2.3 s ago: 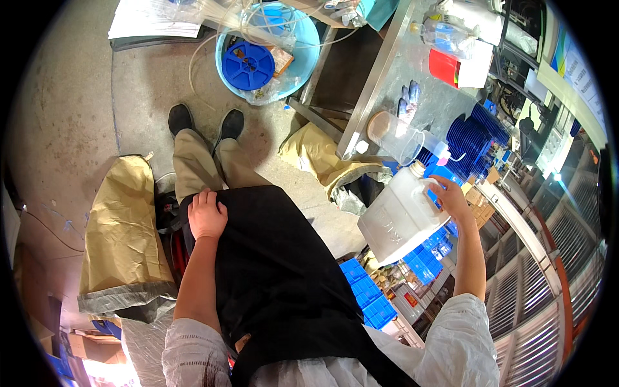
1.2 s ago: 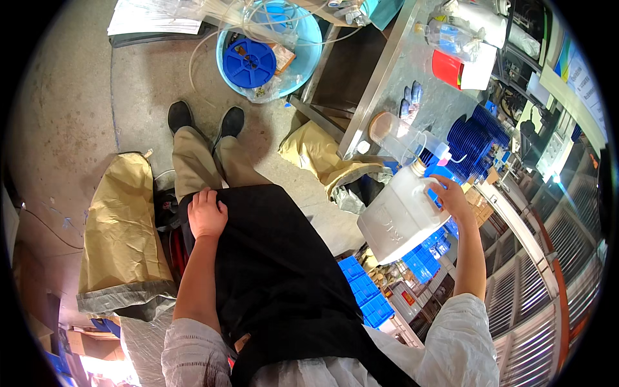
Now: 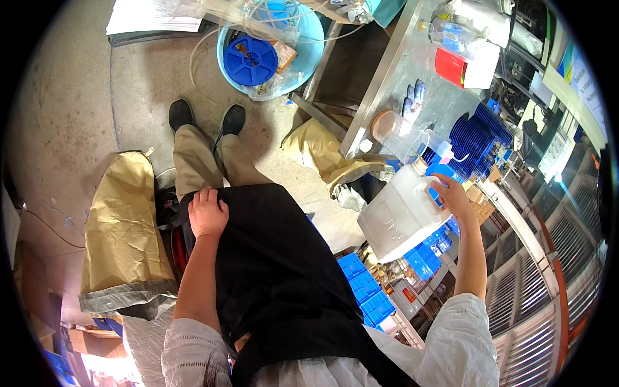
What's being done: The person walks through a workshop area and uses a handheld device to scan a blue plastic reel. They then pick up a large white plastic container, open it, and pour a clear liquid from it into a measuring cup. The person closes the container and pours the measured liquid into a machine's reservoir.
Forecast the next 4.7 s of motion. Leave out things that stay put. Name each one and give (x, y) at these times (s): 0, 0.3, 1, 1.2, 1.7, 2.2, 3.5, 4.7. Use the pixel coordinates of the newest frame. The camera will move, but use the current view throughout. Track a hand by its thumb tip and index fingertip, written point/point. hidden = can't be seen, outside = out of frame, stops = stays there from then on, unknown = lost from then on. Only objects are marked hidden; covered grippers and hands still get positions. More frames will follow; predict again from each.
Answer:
small white plastic jug: (402, 214) (402, 213) (367, 210) (324, 185) (280, 127) (288, 126) stops
small white screw cap: (366, 145) (366, 145) (366, 145) (366, 145) (366, 145) (366, 145) (304, 131) (303, 128)
right hand: (433, 183)/(432, 177) (434, 184)/(433, 178) (406, 216)/(411, 202) (348, 199)/(358, 184) (276, 146)/(284, 144) (322, 165)/(338, 159) (295, 138)/(308, 131) (298, 135)/(307, 130)

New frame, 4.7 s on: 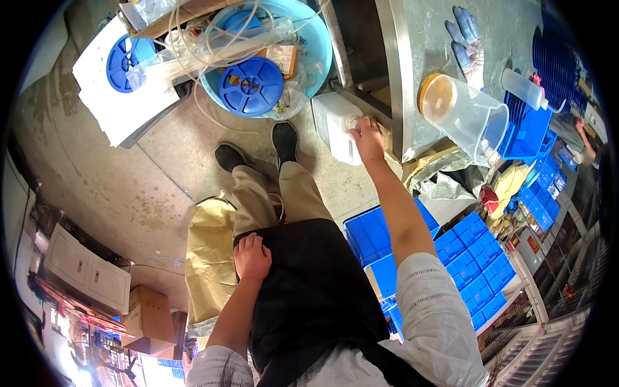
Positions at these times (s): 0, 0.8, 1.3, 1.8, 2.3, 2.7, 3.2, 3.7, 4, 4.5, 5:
clear plastic measuring cup: (464, 113) (464, 113) (464, 113) (464, 113) (464, 113) (464, 113) (438, 103) (306, 139) (32, 259) hidden hidden
right hand: (352, 131)/(360, 122) (356, 133)/(369, 131) (357, 133)/(366, 124) (355, 125)/(368, 123) (352, 121)/(361, 130) (353, 135)/(357, 150) (443, 125)/(450, 113) (338, 142)/(344, 147) (63, 238)/(72, 236) unknown

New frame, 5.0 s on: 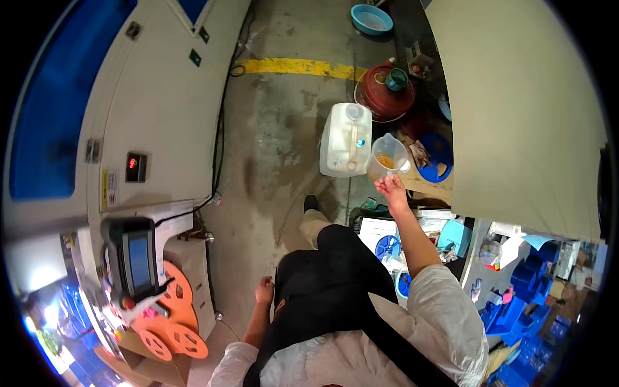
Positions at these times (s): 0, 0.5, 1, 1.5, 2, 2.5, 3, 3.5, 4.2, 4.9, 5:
clear plastic measuring cup: (388, 158) (384, 129) (369, 113) (371, 110) stops
left hand: (274, 283)/(274, 279) (262, 214)/(263, 206) (262, 224)/(262, 216) (273, 227)/(271, 217) (276, 224)/(273, 215) (278, 230)/(275, 220) (277, 233)/(277, 227) (276, 227)/(276, 223) stops
right hand: (392, 179)/(390, 182) (387, 139)/(392, 144) (375, 124)/(381, 125) (368, 120)/(372, 121) (365, 118)/(372, 118) (369, 116)/(376, 115) (356, 115)/(360, 117) (351, 119)/(353, 121) (351, 118)/(353, 120) (370, 119)/(375, 116) (370, 119)/(375, 116)

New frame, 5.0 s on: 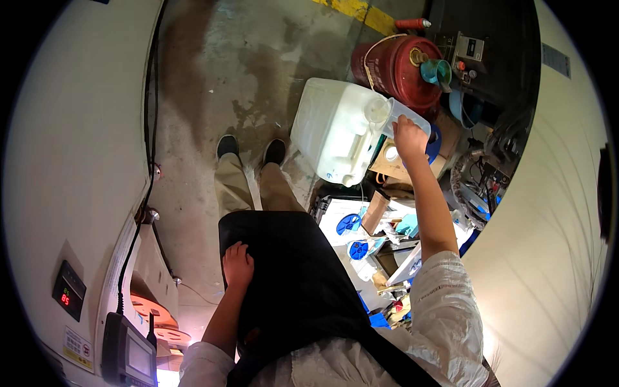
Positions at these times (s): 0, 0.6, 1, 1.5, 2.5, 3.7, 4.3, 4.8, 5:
clear plastic measuring cup: (406, 120) (407, 119) (408, 119) (408, 119) (411, 118) (400, 127) (381, 157) (346, 272) (330, 291)
right hand: (393, 125)/(402, 125) (391, 121)/(399, 121) (390, 121)/(399, 121) (389, 119)/(398, 119) (393, 125)/(400, 126) (390, 126)/(397, 128) (387, 166)/(383, 169) (345, 282)/(341, 283) (328, 298)/(323, 297)

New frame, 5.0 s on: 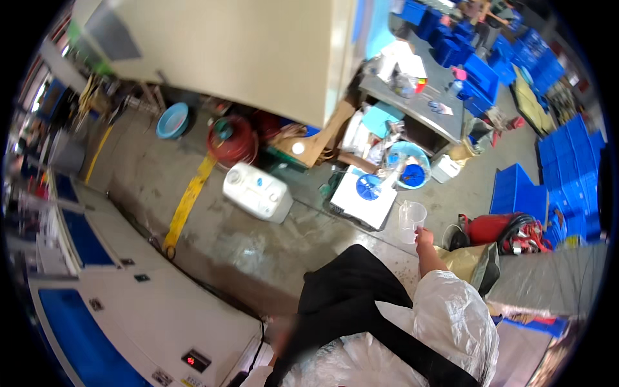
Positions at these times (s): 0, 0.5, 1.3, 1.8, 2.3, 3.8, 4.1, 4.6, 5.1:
clear plastic measuring cup: (411, 222) (453, 215) (480, 205) (460, 169) (461, 163) (422, 100) (422, 100) (422, 100) hidden
left hand: (297, 328)/(295, 327) (321, 284)/(318, 281) (373, 216)/(371, 215) (363, 248)/(359, 247) (359, 257)/(356, 255) (414, 272)/(408, 267) (385, 285)/(381, 281) (353, 325)/(351, 321) (320, 294)/(312, 290)
right hand: (417, 226)/(415, 231) (452, 223)/(448, 226) (476, 215)/(475, 217) (458, 179)/(457, 181) (459, 175)/(458, 176) (430, 143)/(431, 144) (427, 185)/(429, 185) (341, 213)/(338, 213) (314, 206)/(315, 206)

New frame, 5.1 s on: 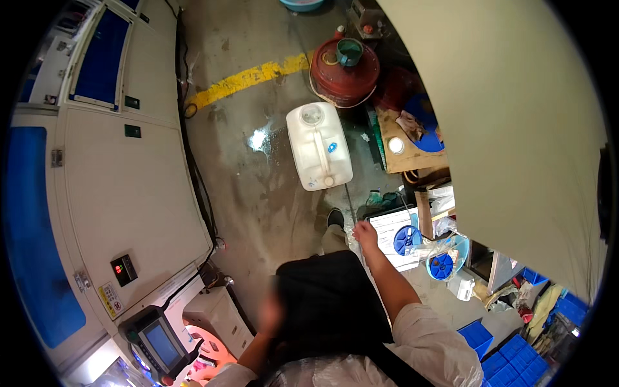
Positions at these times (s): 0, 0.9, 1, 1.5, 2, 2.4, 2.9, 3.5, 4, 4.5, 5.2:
large white screw cap: (396, 145) (396, 145) (396, 145) (396, 145) (396, 145) (396, 145) (399, 147) (340, 160) (275, 159) (271, 154) (313, 113)
translucent inner plug: hidden hidden hidden hidden hidden hidden hidden hidden (285, 169) (315, 114) hidden
left hand: (279, 301)/(277, 292) (249, 287)/(248, 280) (251, 283)/(249, 274) (257, 284)/(255, 277) (255, 278)/(253, 271) (260, 284)/(258, 273) (260, 283)/(258, 282) (306, 227)/(302, 210) (272, 166)/(283, 159) (275, 160)/(274, 153) (321, 127)/(321, 106)
right hand: (355, 224)/(355, 223) (316, 157)/(322, 162) (315, 160)/(325, 163) (324, 158)/(330, 161) (321, 159)/(329, 163) (347, 161)/(354, 159) (395, 157)/(409, 142) (339, 181)/(355, 156) (287, 188)/(290, 183) (318, 124)/(319, 125) (342, 147)/(353, 135)

